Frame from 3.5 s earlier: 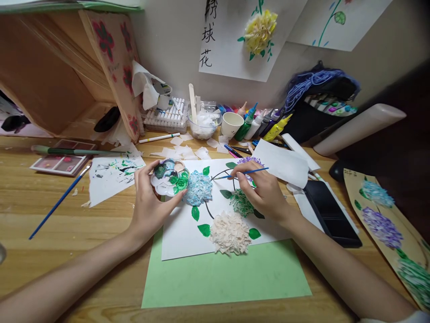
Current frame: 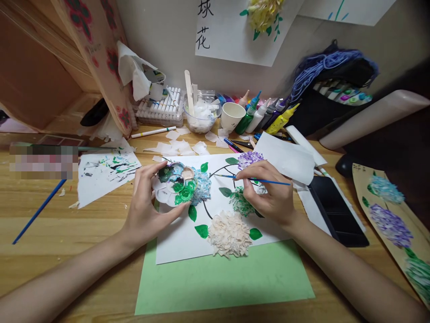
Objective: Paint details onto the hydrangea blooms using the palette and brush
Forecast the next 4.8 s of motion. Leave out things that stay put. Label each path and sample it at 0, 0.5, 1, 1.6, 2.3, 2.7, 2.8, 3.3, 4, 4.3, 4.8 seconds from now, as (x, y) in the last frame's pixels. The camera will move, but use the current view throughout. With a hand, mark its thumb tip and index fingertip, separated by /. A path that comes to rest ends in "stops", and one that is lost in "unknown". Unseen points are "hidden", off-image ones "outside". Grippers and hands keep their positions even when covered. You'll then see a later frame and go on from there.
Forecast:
thin blue paintbrush: (253, 179) (252, 181) (249, 180) (252, 180) (250, 179) (253, 174) (253, 174) (251, 175) (254, 176) (262, 178) (252, 226)
right hand: (246, 180)/(237, 182) (246, 181)/(237, 183) (245, 181)/(236, 183) (246, 180)/(236, 183) (246, 179)/(236, 182) (246, 175)/(237, 176) (245, 175)/(236, 177) (245, 175)/(236, 178) (245, 175)/(237, 177) (250, 178)/(241, 181) (236, 214)/(221, 224)

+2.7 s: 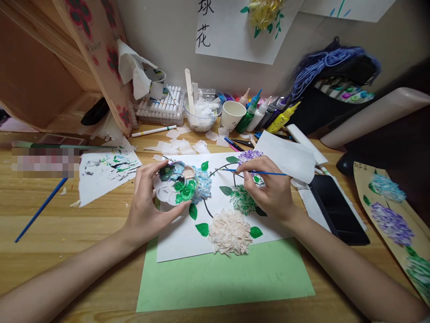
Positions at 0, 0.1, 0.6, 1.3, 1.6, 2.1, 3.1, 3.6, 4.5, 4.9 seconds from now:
thin blue paintbrush: (254, 172) (253, 172) (251, 173) (255, 174) (263, 176) (252, 224) (258, 169) (261, 167) (259, 168) (257, 170)
right hand: (247, 173)/(238, 174) (245, 173)/(237, 175) (245, 174)/(237, 176) (246, 173)/(238, 176) (250, 177)/(241, 179) (236, 212)/(222, 222) (251, 169)/(242, 174) (254, 168)/(245, 172) (252, 169)/(244, 174) (250, 170)/(241, 175)

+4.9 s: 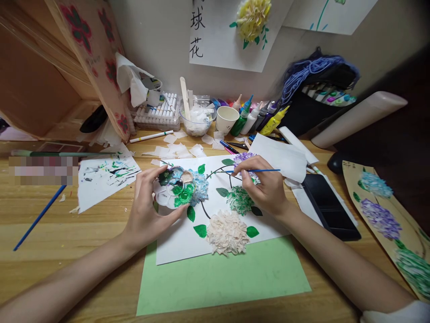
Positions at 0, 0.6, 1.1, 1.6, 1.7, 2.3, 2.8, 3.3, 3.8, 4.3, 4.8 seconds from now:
small round paint palette: (173, 188) (173, 188) (178, 190) (181, 195) (180, 196) (181, 196) (182, 193) (181, 192) (181, 192) (179, 190) (178, 188)
thin blue paintbrush: (250, 171) (250, 170) (285, 191) (231, 203) (235, 203) (253, 183) (259, 160) (254, 166) (254, 166) (255, 164) (294, 144)
left hand: (184, 202)/(168, 166) (184, 201)/(169, 165) (187, 203)/(173, 167) (190, 210)/(179, 172) (189, 211)/(178, 173) (189, 210)/(178, 172) (188, 206)/(179, 170) stops
right hand: (243, 172)/(236, 176) (244, 172)/(237, 176) (267, 187)/(250, 188) (229, 205)/(211, 204) (230, 204)/(212, 203) (249, 181)/(233, 182) (252, 160)/(246, 164) (247, 166)/(241, 169) (247, 166)/(240, 170) (247, 165)/(240, 170) (279, 140)/(266, 145)

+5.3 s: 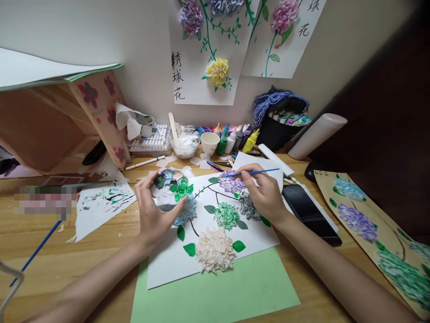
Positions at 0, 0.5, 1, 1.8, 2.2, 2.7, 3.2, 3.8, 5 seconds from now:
small round paint palette: (169, 187) (173, 189) (174, 191) (175, 192) (175, 192) (176, 192) (176, 192) (189, 205) (190, 206)
thin blue paintbrush: (251, 173) (243, 182) (237, 184) (238, 183) (237, 184) (239, 185) (247, 181) (248, 215) (251, 212)
left hand: (184, 195)/(162, 171) (185, 199)/(162, 174) (187, 201)/(166, 175) (187, 201)/(167, 175) (188, 202)/(167, 175) (188, 202)/(166, 174) (188, 202)/(167, 175) (199, 218)/(183, 187) (200, 218)/(183, 187)
right hand: (243, 173)/(236, 175) (237, 181)/(230, 185) (235, 182)/(228, 187) (235, 182)/(228, 187) (234, 182)/(228, 187) (235, 184)/(228, 188) (241, 180)/(233, 183) (237, 213)/(224, 218) (243, 213)/(231, 221)

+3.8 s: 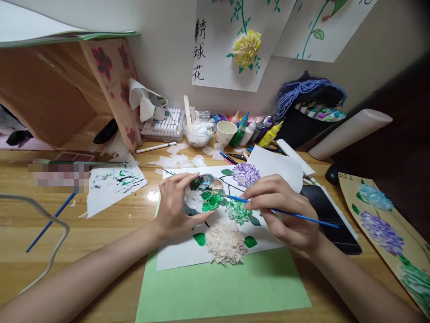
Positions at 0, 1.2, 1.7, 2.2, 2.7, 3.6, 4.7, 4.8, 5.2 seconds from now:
thin blue paintbrush: (277, 211) (278, 209) (278, 207) (281, 180) (267, 186) (267, 184) (267, 186) (266, 186) (298, 210)
right hand: (261, 208)/(248, 211) (267, 208)/(253, 215) (268, 207)/(252, 215) (273, 177)/(265, 178) (261, 185)/(255, 186) (260, 184)/(255, 185) (260, 186)/(253, 186) (260, 186)/(253, 186) (278, 210)/(268, 209)

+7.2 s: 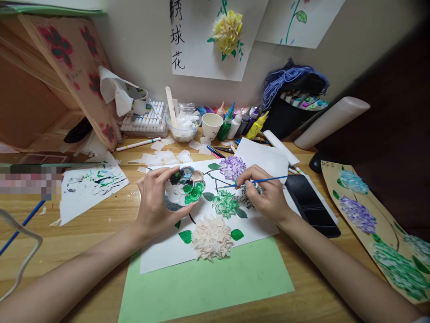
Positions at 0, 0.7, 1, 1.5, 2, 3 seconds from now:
thin blue paintbrush: (255, 182) (255, 182) (254, 183) (254, 183) (254, 183) (236, 206)
left hand: (193, 197)/(179, 167) (193, 198)/(179, 166) (193, 198)/(179, 166) (193, 198)/(180, 166) (193, 198)/(180, 167) (198, 204)/(186, 173)
right hand: (246, 182)/(240, 188) (246, 183)/(240, 190) (245, 183)/(240, 190) (245, 183)/(238, 190) (246, 183)/(239, 191) (231, 206)/(214, 203)

